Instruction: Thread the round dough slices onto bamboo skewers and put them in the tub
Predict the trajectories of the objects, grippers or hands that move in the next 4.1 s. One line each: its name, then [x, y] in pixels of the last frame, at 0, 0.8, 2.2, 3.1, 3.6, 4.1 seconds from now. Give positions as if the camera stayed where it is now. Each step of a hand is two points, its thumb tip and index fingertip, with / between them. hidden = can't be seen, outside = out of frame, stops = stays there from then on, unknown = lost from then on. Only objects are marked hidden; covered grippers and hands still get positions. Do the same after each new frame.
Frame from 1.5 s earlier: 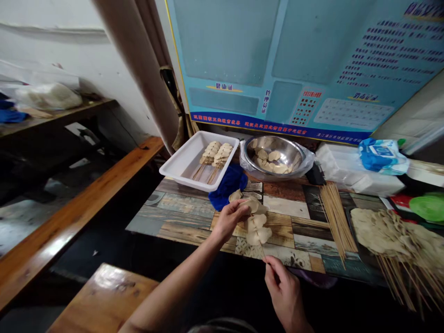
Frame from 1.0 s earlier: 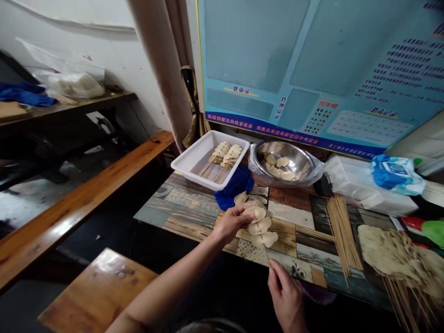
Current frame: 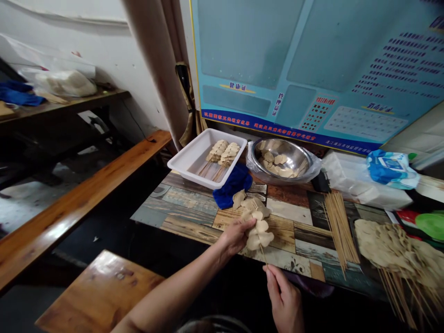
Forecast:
bamboo skewer with dough slices: [260, 241] [281, 248] [268, 246] [264, 242] [263, 218] [245, 202]
round dough slice: [257, 227] [276, 234] [262, 235] [261, 230] [261, 209] [244, 194]
round dough slice: hidden hidden [258, 209] [257, 216] [260, 197] [243, 182]
left hand: [258, 221]/[260, 220] [265, 212]/[263, 213] [256, 207]/[255, 205] [260, 220]/[257, 218] [261, 240]/[260, 241] [254, 232]/[255, 243]
right hand: [271, 274]/[263, 268] [290, 280]/[280, 270] [281, 281]/[271, 271] [273, 272]/[267, 265] [269, 254]/[261, 253] [248, 243]/[241, 241]

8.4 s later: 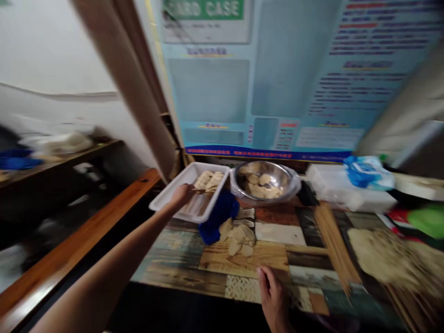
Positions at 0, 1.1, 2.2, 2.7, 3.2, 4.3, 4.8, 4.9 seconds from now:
bamboo skewer with dough slices: hidden hidden [240, 273] [240, 272] [245, 273] [264, 271] [262, 271] [258, 272]
round dough slice: hidden hidden [227, 234] [227, 238] [232, 240] [263, 265] [260, 265] [256, 266]
right hand: [263, 272]/[257, 270] [320, 248]/[325, 246] [254, 319]/[248, 309] [256, 319]/[248, 309] [256, 317]/[249, 305] [276, 315]/[268, 305] [273, 316]/[265, 305] [270, 315]/[262, 305]

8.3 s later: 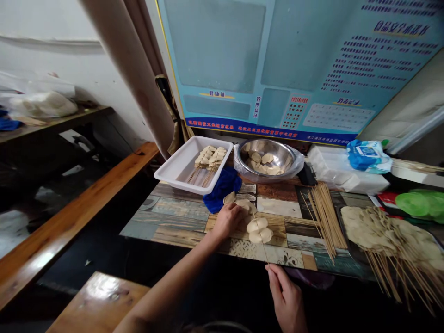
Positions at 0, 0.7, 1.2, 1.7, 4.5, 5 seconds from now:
bamboo skewer with dough slices: [261, 236] [255, 237] [248, 237] [250, 236] [270, 232] [269, 234]
round dough slice: [261, 236] [255, 237] [248, 236] [250, 237] [271, 237] [270, 239]
round dough slice: [257, 225] [251, 226] [243, 225] [246, 226] [269, 228] [268, 229]
round dough slice: hidden [240, 207] [238, 207] [240, 211] [266, 219] [265, 220]
left hand: [243, 214]/[244, 215] [238, 206]/[240, 206] [237, 205]/[238, 204] [241, 211]/[241, 206] [243, 210]/[245, 207] [250, 202]/[250, 204]
right hand: [273, 273]/[265, 268] [268, 274]/[261, 268] [261, 272]/[254, 269] [264, 274]/[257, 268] [279, 271]/[272, 263] [281, 273]/[273, 265]

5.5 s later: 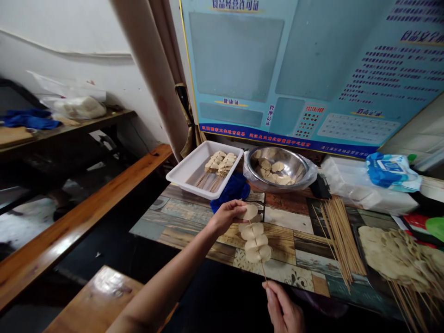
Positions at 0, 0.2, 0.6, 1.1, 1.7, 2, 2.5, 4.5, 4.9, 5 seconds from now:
bamboo skewer with dough slices: [257, 246] [257, 246] [257, 245] [257, 241] [254, 242] [254, 242] [254, 232] hidden [213, 162] [213, 162]
round dough slice: [259, 253] [257, 254] [258, 255] [258, 248] [255, 251] [254, 253] [256, 243] hidden hidden hidden
round dough slice: [257, 242] [255, 243] [256, 243] [257, 237] [253, 239] [253, 241] [252, 232] hidden hidden hidden
round dough slice: [248, 212] [248, 212] [248, 215] [250, 216] [247, 218] [247, 221] [248, 213] hidden hidden hidden
left hand: [247, 208]/[247, 207] [247, 209]/[246, 208] [247, 215]/[246, 210] [251, 218]/[249, 213] [250, 224]/[252, 222] [250, 226]/[251, 223] [253, 239]/[255, 230] unknown
right hand: [270, 292]/[263, 284] [269, 293]/[262, 284] [270, 294]/[263, 284] [267, 287]/[260, 277] [266, 287]/[259, 280] [264, 284]/[257, 278] [260, 273]/[254, 268] unknown

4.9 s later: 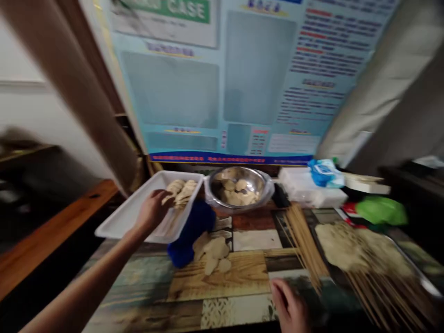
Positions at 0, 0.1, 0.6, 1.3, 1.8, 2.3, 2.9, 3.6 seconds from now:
bamboo skewer: hidden hidden hidden [232, 281] [223, 295] [226, 295] [229, 298] [242, 293]
round dough slice: hidden hidden hidden [214, 255] [210, 257] [211, 263] [218, 273] [242, 289]
left hand: [179, 200]/[178, 201] [191, 213]/[190, 215] [206, 254]/[209, 254] [211, 247]/[211, 251] [205, 256]/[206, 254] [208, 266]/[209, 256] [218, 278]/[218, 260] [225, 247]/[224, 247]
right hand: [279, 283]/[274, 281] [291, 273]/[285, 274] [292, 256]/[297, 258] outside/[242, 323] outside outside/[235, 332] outside/[235, 332] outside/[248, 330]

